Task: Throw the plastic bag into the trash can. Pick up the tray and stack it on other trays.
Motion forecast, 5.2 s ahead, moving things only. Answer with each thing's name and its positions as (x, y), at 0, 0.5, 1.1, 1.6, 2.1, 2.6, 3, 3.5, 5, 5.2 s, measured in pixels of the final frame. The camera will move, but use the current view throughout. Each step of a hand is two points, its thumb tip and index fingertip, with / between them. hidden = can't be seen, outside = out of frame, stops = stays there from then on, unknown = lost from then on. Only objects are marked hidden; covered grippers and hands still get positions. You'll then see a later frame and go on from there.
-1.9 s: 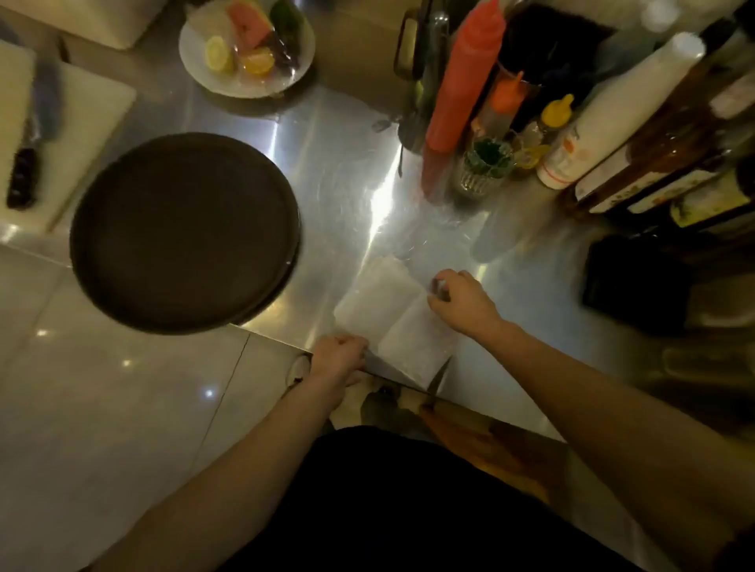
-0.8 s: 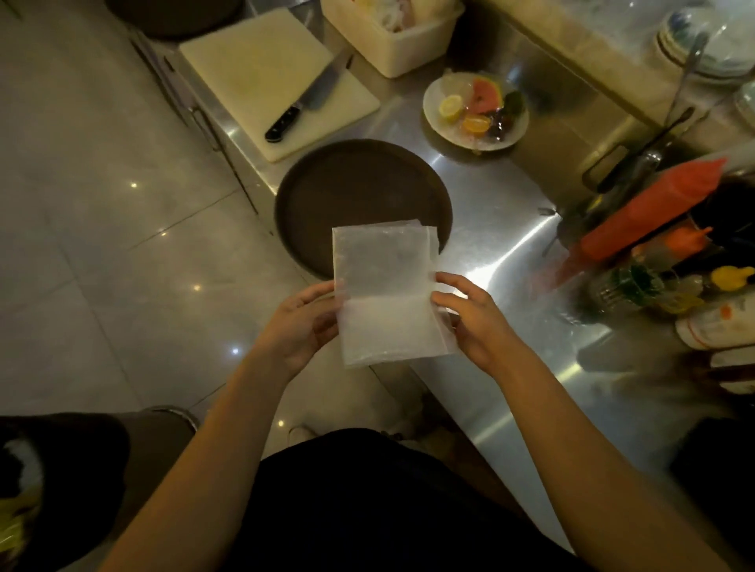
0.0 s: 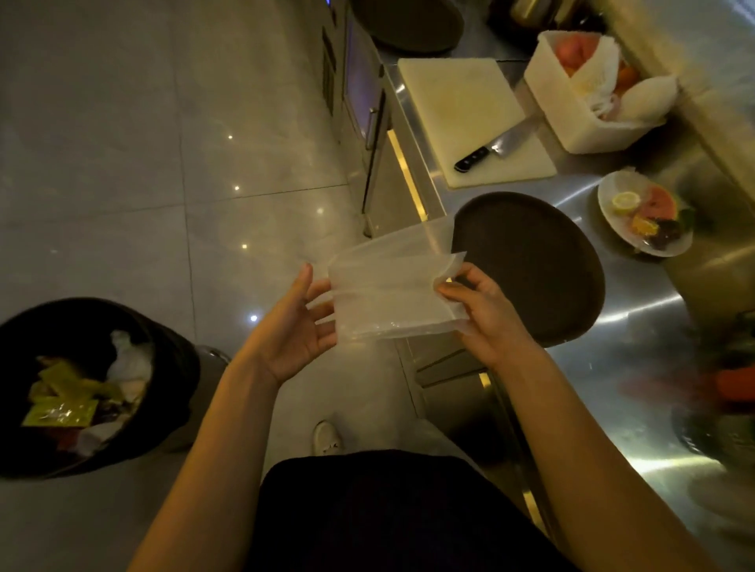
translucent plastic bag: (395, 287) (285, 232) (241, 207) (54, 289) outside outside outside outside outside outside
left hand: (313, 271)/(345, 283) (277, 291)/(256, 252) (247, 311)/(235, 299) (135, 361)/(124, 352) (27, 468)/(10, 460) (3, 444)/(1, 443) (19, 407)/(29, 418) outside/(7, 418) (17, 355)/(4, 356) (89, 303)/(79, 301)
right hand: (436, 286)/(435, 272) (347, 233)/(337, 227) (272, 255)/(256, 234) (182, 289)/(163, 275) (78, 359)/(70, 350) (43, 346)/(37, 345) (44, 337)/(51, 336) (9, 343)/(24, 342) (71, 311)/(65, 289) (143, 271)/(141, 239)

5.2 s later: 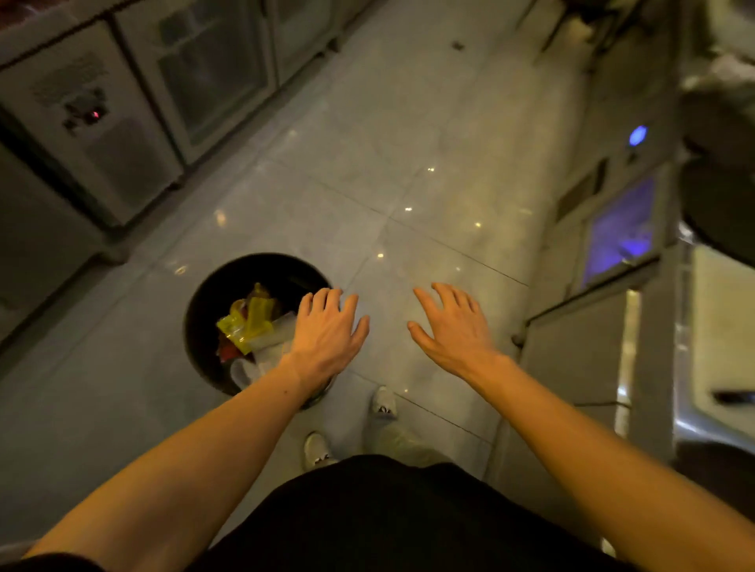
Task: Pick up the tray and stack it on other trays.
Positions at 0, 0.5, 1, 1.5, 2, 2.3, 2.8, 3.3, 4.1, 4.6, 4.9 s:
round dark brown tray: (720, 484) (720, 484) (720, 484) (720, 484) outside outside outside outside (749, 305) (655, 199) (679, 184)
left hand: (373, 320)/(358, 305) (616, 360)/(593, 334) outside outside outside outside (738, 487)/outside outside (669, 262)/(674, 227) (602, 173)/(600, 144) (631, 158)/(630, 131)
right hand: (424, 325)/(433, 295) (669, 389)/(697, 365) outside outside outside outside outside outside (752, 403)/outside (693, 271)/(714, 265) (711, 251)/(729, 245)

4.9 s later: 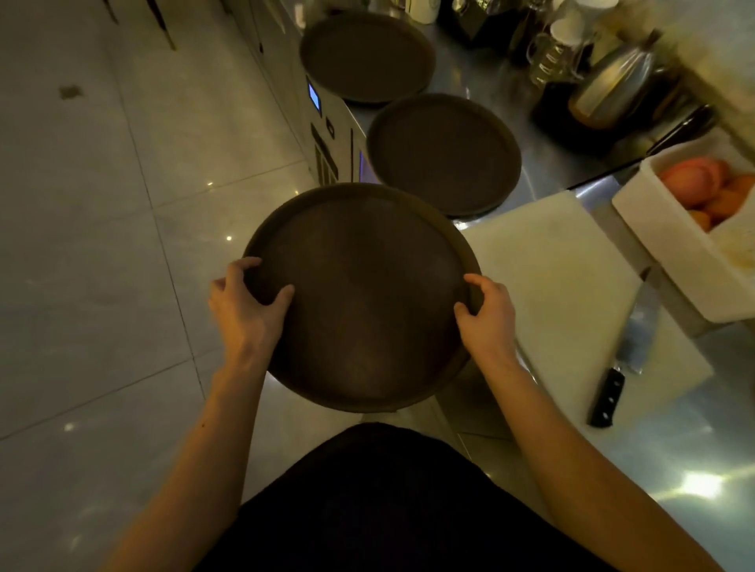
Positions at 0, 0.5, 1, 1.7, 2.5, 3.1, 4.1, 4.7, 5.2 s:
round dark brown tray: (362, 296) (382, 194) (374, 131) (432, 138) (442, 152) stops
round dark brown tray: (367, 57) (367, 57) (367, 57) (367, 57) (367, 57) (367, 57) (365, 60) (369, 73) (368, 70)
left hand: (289, 284)/(255, 256) (316, 160)/(296, 129) (326, 90)/(323, 65) (401, 92)/(398, 62) (407, 114)/(411, 93) (402, 122)/(408, 90) (321, 21)/(305, 14) (320, 27)/(313, 30) (317, 15)/(310, 26)
right hand: (459, 304)/(467, 275) (461, 208)/(472, 188) (432, 168)/(453, 158) (473, 179)/(504, 180) (472, 189)/(493, 195) (473, 193)/(501, 195) (413, 65)/(439, 62) (406, 78)/(425, 84) (420, 66)/(430, 77)

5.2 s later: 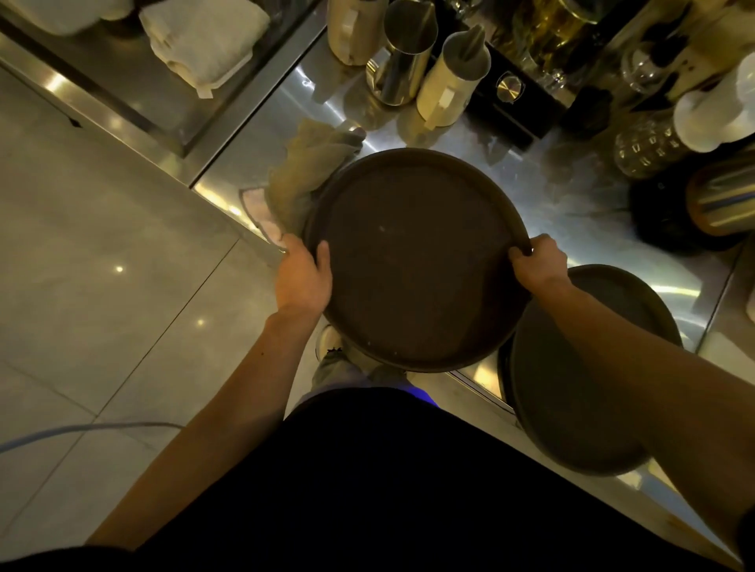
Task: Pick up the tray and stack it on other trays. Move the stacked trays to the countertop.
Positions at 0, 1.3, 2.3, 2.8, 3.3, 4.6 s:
round dark brown tray: (418, 259) (560, 368) (615, 416) (591, 371) (589, 361) (583, 358)
left hand: (322, 241)/(307, 247) (508, 298)/(491, 302) (578, 347)/(562, 338) (546, 309)/(533, 299) (545, 308)/(535, 296) (543, 318)/(515, 307)
right hand: (512, 248)/(524, 251) (700, 438)/(682, 446) (739, 476)/(717, 476) (693, 433)/(684, 436) (680, 427)/(677, 433) (668, 416)/(659, 417)

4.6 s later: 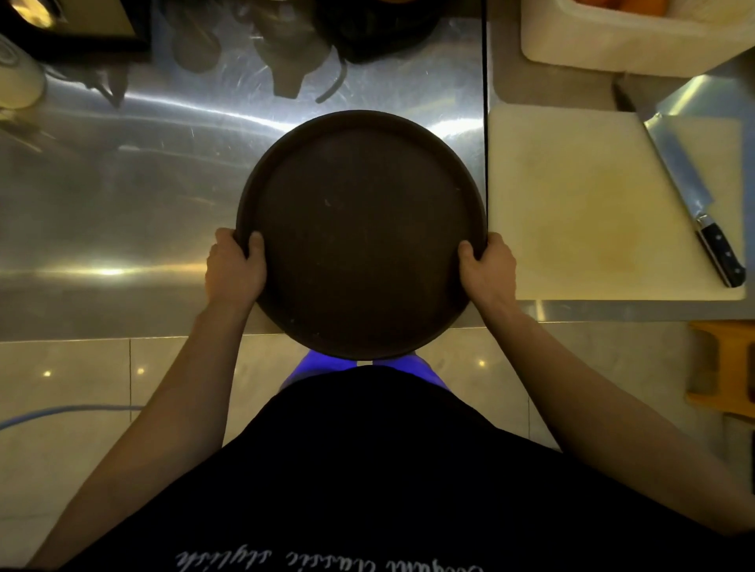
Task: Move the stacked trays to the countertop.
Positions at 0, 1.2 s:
round dark brown tray: (361, 235) (323, 253)
left hand: (258, 232)/(242, 237) (170, 216)/(181, 234)
right hand: (464, 238)/(474, 240) (474, 257)/(464, 264)

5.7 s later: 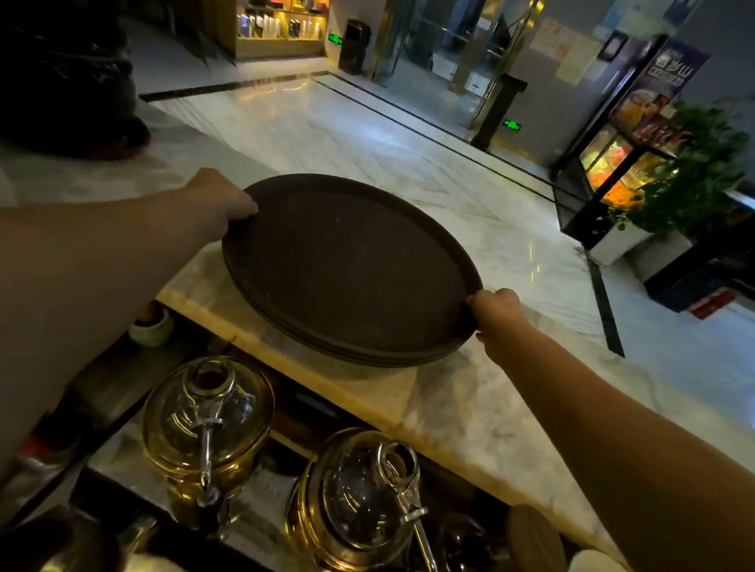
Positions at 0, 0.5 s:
round dark brown tray: (352, 277) (342, 295)
round dark brown tray: (352, 284) (342, 299)
round dark brown tray: (353, 267) (342, 288)
left hand: (252, 212)/(225, 197) (256, 236)/(231, 227)
right hand: (472, 302)/(479, 298) (449, 320)/(458, 322)

